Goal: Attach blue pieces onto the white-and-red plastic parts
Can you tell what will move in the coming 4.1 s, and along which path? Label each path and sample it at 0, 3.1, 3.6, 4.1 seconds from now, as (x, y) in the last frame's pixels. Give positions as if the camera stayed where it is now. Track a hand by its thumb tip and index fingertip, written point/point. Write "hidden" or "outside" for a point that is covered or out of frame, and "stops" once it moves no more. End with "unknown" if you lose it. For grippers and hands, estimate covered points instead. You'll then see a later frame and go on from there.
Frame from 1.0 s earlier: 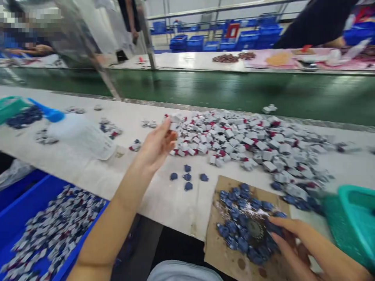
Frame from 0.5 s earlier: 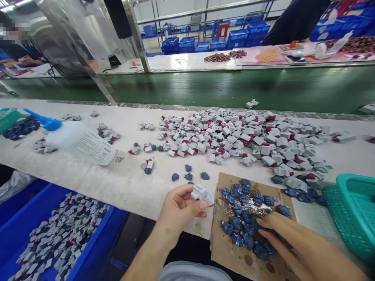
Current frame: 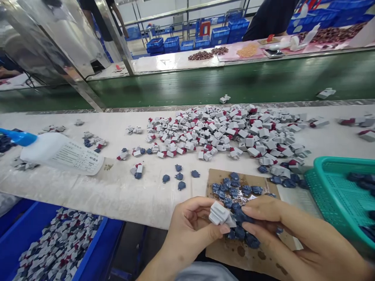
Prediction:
white-and-red plastic part: (225, 98) (218, 185) (236, 196) (241, 209)
left hand: (236, 234)/(224, 210) (217, 182)/(221, 188) (245, 208)/(229, 188) (250, 222)/(245, 203)

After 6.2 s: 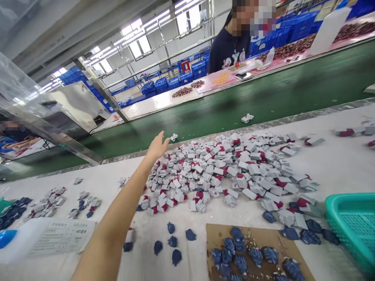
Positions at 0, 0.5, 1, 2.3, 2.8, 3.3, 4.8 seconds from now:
white-and-red plastic part: (173, 137) (169, 137) (181, 233) outside outside outside hidden
left hand: (169, 141)/(166, 136) (172, 140)/(171, 138) (194, 241)/(188, 226) outside outside outside outside

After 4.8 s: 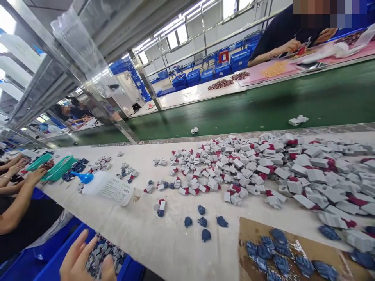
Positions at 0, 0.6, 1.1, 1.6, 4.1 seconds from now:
white-and-red plastic part: (195, 130) (199, 159) (208, 208) outside hidden
left hand: (114, 234)/(105, 225) (195, 126)/(192, 127) (214, 195)/(210, 201) outside unknown

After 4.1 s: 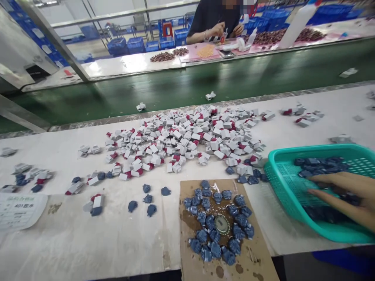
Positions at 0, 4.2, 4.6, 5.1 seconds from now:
white-and-red plastic part: (210, 96) (210, 96) (172, 105) (108, 119)

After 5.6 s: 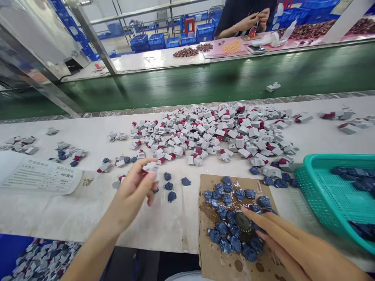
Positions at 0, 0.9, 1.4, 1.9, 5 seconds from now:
white-and-red plastic part: (151, 169) (202, 223) (214, 239) (221, 246) hidden
white-and-red plastic part: (273, 87) (273, 87) (273, 87) (273, 87) (175, 203)
small blue plastic piece: hidden (244, 221) (239, 229) (233, 239) hidden
left hand: (159, 175)/(156, 161) (204, 234)/(192, 217) (233, 269)/(205, 229) (229, 265)/(220, 234) (188, 212)/(176, 201)
right hand: (275, 240)/(245, 212) (253, 219)/(243, 226) unknown

